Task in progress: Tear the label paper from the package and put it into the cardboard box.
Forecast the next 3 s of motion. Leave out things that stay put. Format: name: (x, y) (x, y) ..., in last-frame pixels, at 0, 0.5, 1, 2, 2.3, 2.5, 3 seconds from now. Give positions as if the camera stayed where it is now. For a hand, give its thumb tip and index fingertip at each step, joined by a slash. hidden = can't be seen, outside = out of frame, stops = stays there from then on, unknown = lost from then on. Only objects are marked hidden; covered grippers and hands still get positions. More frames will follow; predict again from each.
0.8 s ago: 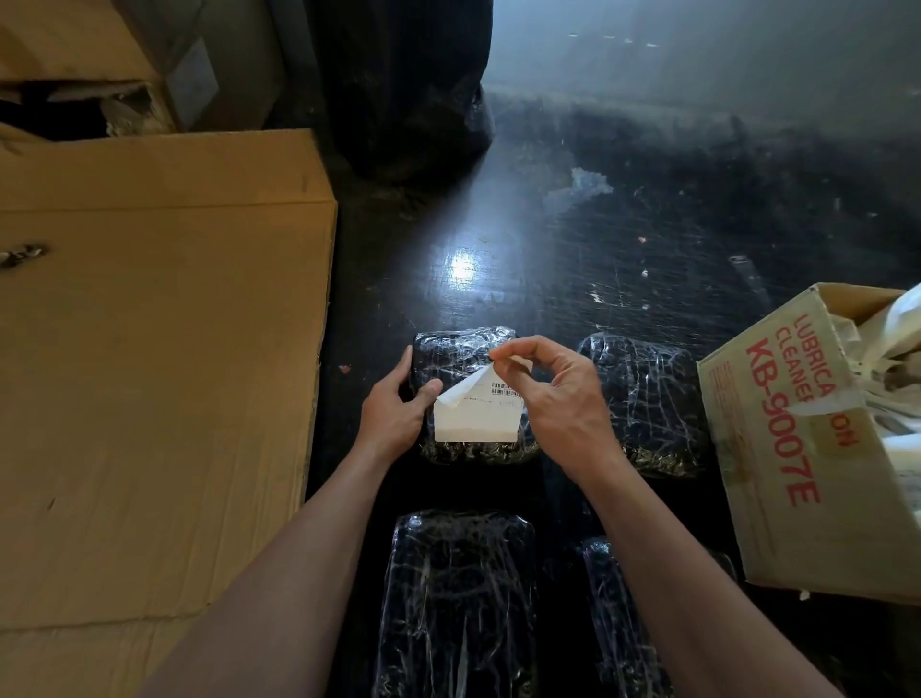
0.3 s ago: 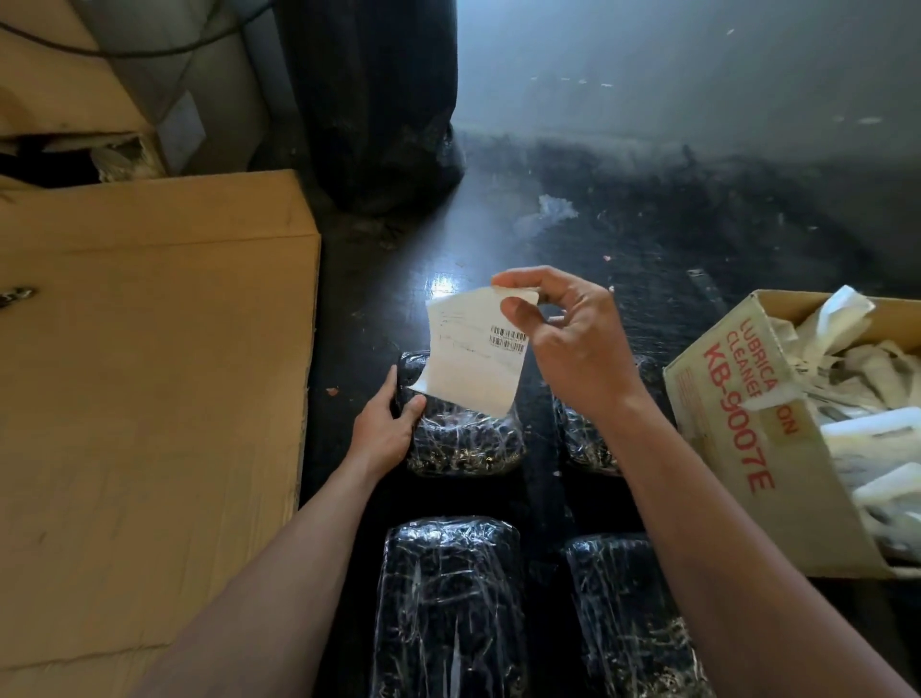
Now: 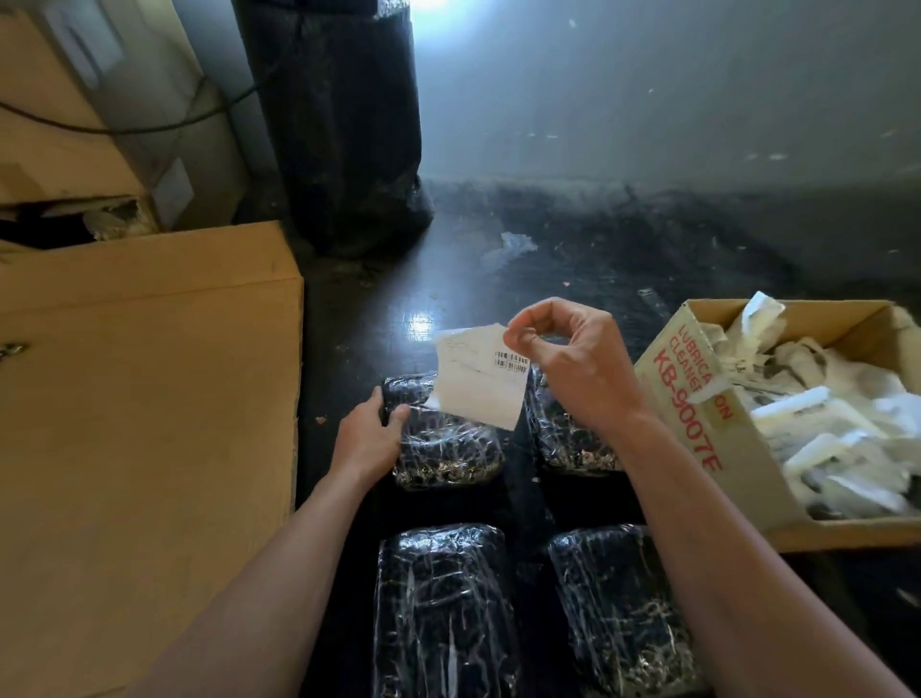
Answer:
white barcode label paper: (481, 376) (684, 394) (901, 362) (825, 368) (832, 373) (838, 374) (842, 379)
left hand: (407, 404)/(378, 386) (589, 363)/(560, 360) (768, 372)/(737, 376) (782, 403)/(743, 357) (766, 403)/(734, 359) stops
right hand: (512, 335)/(514, 335) (751, 348)/(735, 343) outside (877, 362)/(880, 367) (876, 360)/(896, 364) (884, 355)/(890, 362) (886, 360)/(883, 356)

